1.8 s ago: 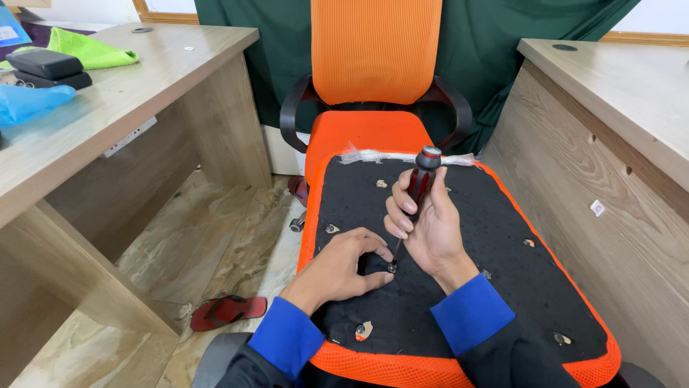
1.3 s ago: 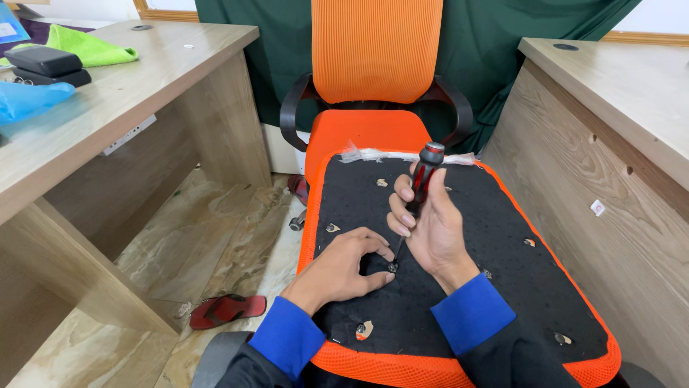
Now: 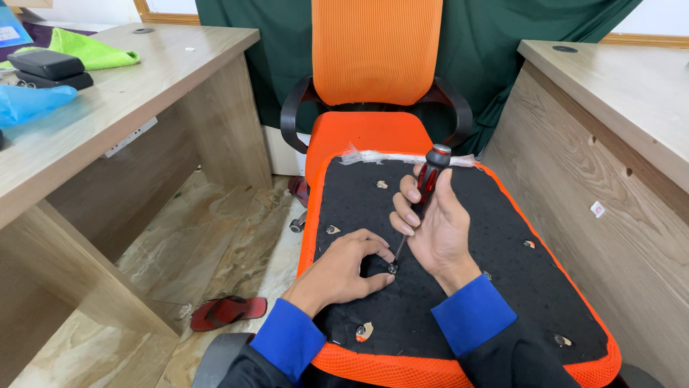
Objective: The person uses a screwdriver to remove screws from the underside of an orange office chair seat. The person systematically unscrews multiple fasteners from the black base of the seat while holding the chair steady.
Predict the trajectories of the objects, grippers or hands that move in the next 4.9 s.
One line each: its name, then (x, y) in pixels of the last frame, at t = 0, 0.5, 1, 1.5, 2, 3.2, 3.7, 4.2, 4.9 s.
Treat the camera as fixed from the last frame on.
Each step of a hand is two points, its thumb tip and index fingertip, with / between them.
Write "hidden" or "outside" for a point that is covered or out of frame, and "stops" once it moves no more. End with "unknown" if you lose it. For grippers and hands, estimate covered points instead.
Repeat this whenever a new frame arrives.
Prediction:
left hand: (390, 284)/(390, 263) (390, 283)/(390, 262) (392, 282)/(390, 261) (391, 280)/(389, 261) (392, 280)/(391, 261) (392, 280)/(392, 260) (403, 253)/(394, 246) (400, 260)/(392, 253) (403, 295)/(393, 251)
right hand: (457, 169)/(419, 180) (457, 160)/(416, 182) (458, 166)/(418, 176) (458, 159)/(417, 177) (463, 166)/(425, 176) (439, 168)/(409, 166) (432, 169)/(398, 166) (438, 169)/(397, 169) (434, 168)/(404, 165)

